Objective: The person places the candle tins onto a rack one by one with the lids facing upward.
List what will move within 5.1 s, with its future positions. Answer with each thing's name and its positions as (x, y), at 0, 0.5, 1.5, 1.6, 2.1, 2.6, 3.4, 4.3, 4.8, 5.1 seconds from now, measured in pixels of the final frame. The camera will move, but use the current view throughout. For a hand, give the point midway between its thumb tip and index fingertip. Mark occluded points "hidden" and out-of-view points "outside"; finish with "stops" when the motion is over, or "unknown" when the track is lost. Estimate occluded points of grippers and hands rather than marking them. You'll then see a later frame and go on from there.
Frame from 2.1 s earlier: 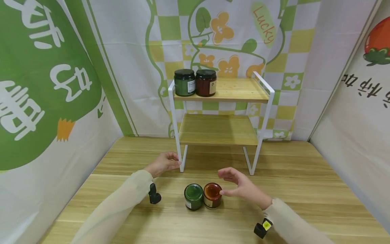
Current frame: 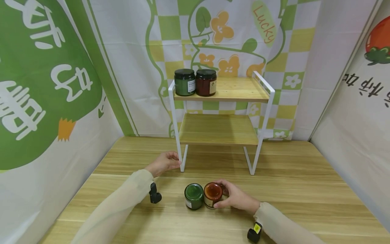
amber candle jar with silver lid: (213, 195) (213, 195) (216, 192) (217, 189) (226, 171) (230, 168) (228, 168) (232, 161) (235, 152) (237, 141)
right hand: (207, 192) (206, 193) (209, 190) (210, 187) (218, 170) (221, 164) (221, 163) (227, 156) (230, 148) (232, 137)

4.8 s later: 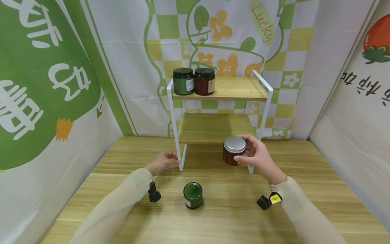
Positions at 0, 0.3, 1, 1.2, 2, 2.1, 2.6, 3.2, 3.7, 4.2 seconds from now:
amber candle jar with silver lid: (234, 150) (235, 140) (238, 109) (239, 102) (236, 78) (235, 76) (230, 72) (228, 77) (226, 79) (226, 80)
right hand: (229, 147) (231, 136) (234, 106) (235, 98) (231, 74) (230, 72) (225, 69) (223, 73) (221, 75) (221, 77)

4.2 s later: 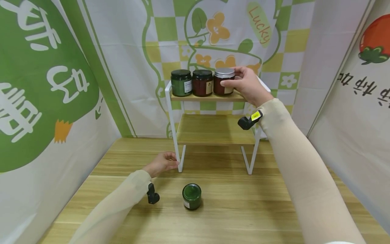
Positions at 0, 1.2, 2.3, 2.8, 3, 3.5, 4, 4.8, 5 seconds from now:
right hand: (219, 78) (219, 79) (227, 63) (216, 106) (214, 123) (207, 154) (201, 174) (190, 191) (189, 192)

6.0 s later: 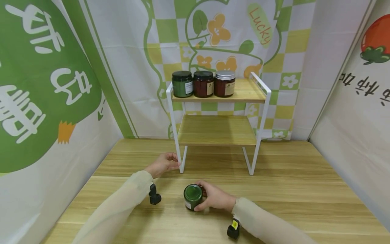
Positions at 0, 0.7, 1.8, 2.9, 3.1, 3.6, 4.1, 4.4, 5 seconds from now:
green candle jar with black lid: (193, 197) (205, 184) (223, 178) (234, 163) (236, 158) (240, 142) (246, 117) (246, 103) (250, 80)
right hand: (187, 195) (199, 183) (216, 173) (228, 158) (230, 154) (234, 138) (240, 113) (240, 98) (243, 76)

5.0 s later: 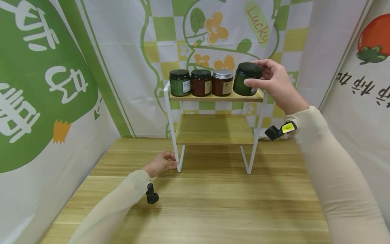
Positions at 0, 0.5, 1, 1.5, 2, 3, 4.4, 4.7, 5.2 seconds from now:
right hand: (241, 75) (243, 71) (241, 72) (239, 75) (238, 78) (237, 78) (256, 71) (264, 79) (268, 101)

